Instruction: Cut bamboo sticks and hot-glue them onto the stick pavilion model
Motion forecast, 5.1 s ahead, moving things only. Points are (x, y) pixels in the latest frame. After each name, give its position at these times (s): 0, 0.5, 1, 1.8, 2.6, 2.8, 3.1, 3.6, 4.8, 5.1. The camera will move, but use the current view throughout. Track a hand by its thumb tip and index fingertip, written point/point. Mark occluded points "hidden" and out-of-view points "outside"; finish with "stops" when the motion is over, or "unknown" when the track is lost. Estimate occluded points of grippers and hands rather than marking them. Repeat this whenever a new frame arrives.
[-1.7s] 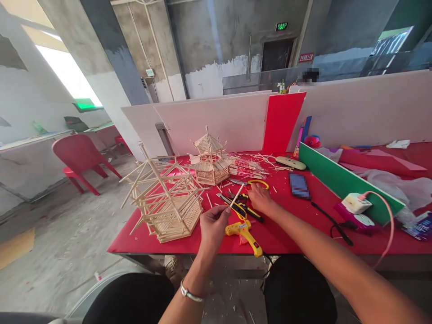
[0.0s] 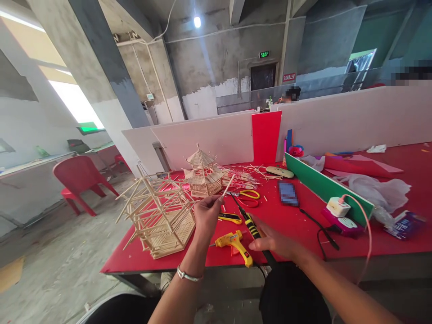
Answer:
bamboo stick: (226, 189) (237, 193) (240, 192) (226, 193) (209, 244) (203, 262) (169, 275) (154, 256) (150, 245) (150, 244)
black and yellow cutting pliers: (252, 227) (247, 221) (248, 220) (255, 225) (272, 212) (275, 216) stops
left hand: (224, 197)/(224, 197) (230, 202)/(232, 202) (232, 201)/(232, 212) (226, 200)/(227, 207) (223, 220)/(224, 228) (204, 238)/(206, 238) (155, 258)/(160, 256) (136, 253)/(136, 256) (134, 246)/(139, 250) (135, 246)/(140, 248)
right hand: (249, 243)/(238, 217) (243, 239)/(237, 210) (247, 234)/(239, 214) (252, 231)/(245, 213) (237, 208)/(236, 212) (234, 210)/(231, 204) (184, 280)/(188, 260) (158, 257)/(164, 251) (157, 243)/(160, 249) (157, 243)/(160, 248)

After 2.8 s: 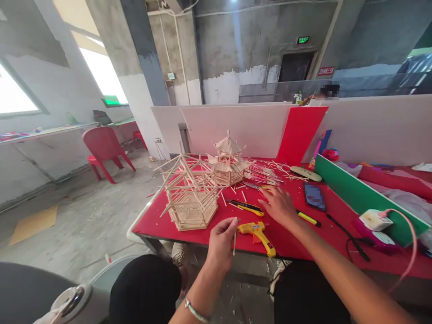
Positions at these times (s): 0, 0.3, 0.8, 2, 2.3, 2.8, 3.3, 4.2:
bamboo stick: (235, 239) (202, 243) (187, 224) (183, 214) stops
left hand: (238, 218)/(237, 219) (191, 226)/(192, 226) (172, 219)/(171, 221) (171, 212)/(172, 217) stops
right hand: (263, 199)/(259, 193) (215, 251)/(216, 235) (192, 226)/(195, 223) (190, 214)/(191, 220) stops

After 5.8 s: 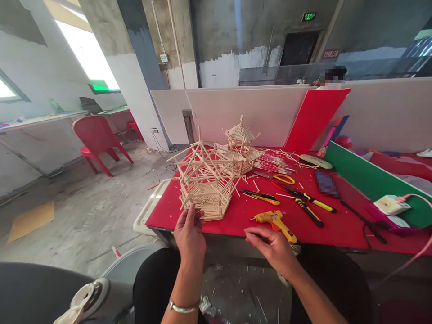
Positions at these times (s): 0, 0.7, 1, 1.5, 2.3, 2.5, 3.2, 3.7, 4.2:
bamboo stick: (201, 206) (248, 237) (247, 229) (256, 239) (266, 280) (272, 295) (260, 266) (261, 286) (250, 270)
yellow utility knife: (262, 197) (262, 197) (260, 192) (286, 237) (360, 224) (354, 228) (302, 255) (292, 252) (287, 251)
left hand: (196, 206)/(192, 208) (250, 217)/(246, 214) (251, 218)/(246, 213) (262, 230)/(260, 232) (276, 286)/(268, 279) (274, 281)/(267, 270) (227, 263)/(237, 256) (286, 265)/(283, 279) (259, 248)/(254, 253)
right hand: (249, 233)/(244, 230) (267, 195)/(264, 189) (267, 196)/(261, 191) (287, 247)/(279, 230) (353, 233)/(350, 223) (352, 238)/(343, 220) (281, 267)/(279, 263) (280, 272)/(281, 269) (285, 250)/(277, 241)

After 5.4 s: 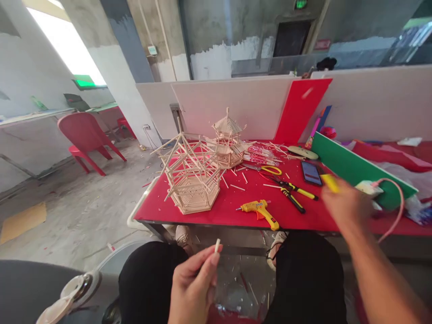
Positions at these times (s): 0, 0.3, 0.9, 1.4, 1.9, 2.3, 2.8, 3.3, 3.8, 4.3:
bamboo stick: (217, 248) (213, 238) (195, 201) (192, 196) (189, 192) stops
left hand: (223, 241)/(225, 236) (216, 215)/(217, 219) (184, 194)/(181, 198) (180, 191)/(177, 196) (180, 190)/(177, 194) stops

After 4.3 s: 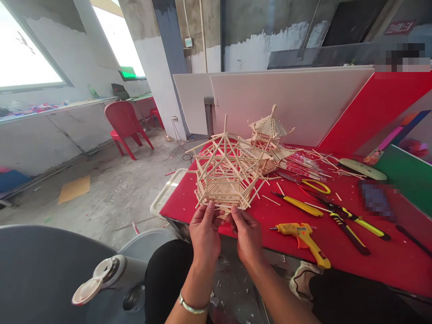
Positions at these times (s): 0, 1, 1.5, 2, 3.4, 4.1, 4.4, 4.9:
bamboo stick: (223, 205) (221, 204) (223, 204) (224, 204) (213, 209) (214, 210) (214, 209) (222, 206)
yellow hot glue gun: (302, 236) (302, 236) (302, 236) (299, 232) (225, 202) (224, 201) (225, 201) (278, 217)
right hand: (234, 207)/(229, 219) (232, 206)/(227, 219) (231, 214)/(224, 217) (306, 239)/(310, 234) (234, 212)/(236, 204) (236, 213)/(235, 205) (236, 212)/(237, 203) (277, 224)/(284, 220)

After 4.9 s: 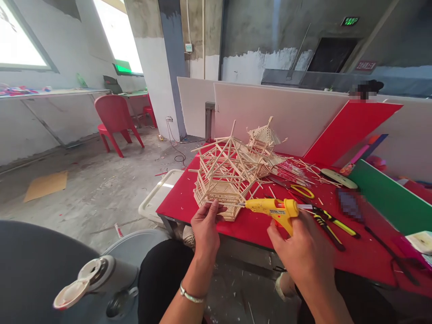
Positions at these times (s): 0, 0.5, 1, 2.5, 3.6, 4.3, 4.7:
yellow hot glue gun: (277, 212) (280, 211) (276, 217) (283, 229) (288, 231) stops
right hand: (275, 219)/(281, 216) (284, 223)/(287, 217) (285, 225)/(286, 220) (281, 236)/(295, 234) (228, 207)/(226, 210) (230, 203)/(228, 208) (232, 203)/(229, 208)

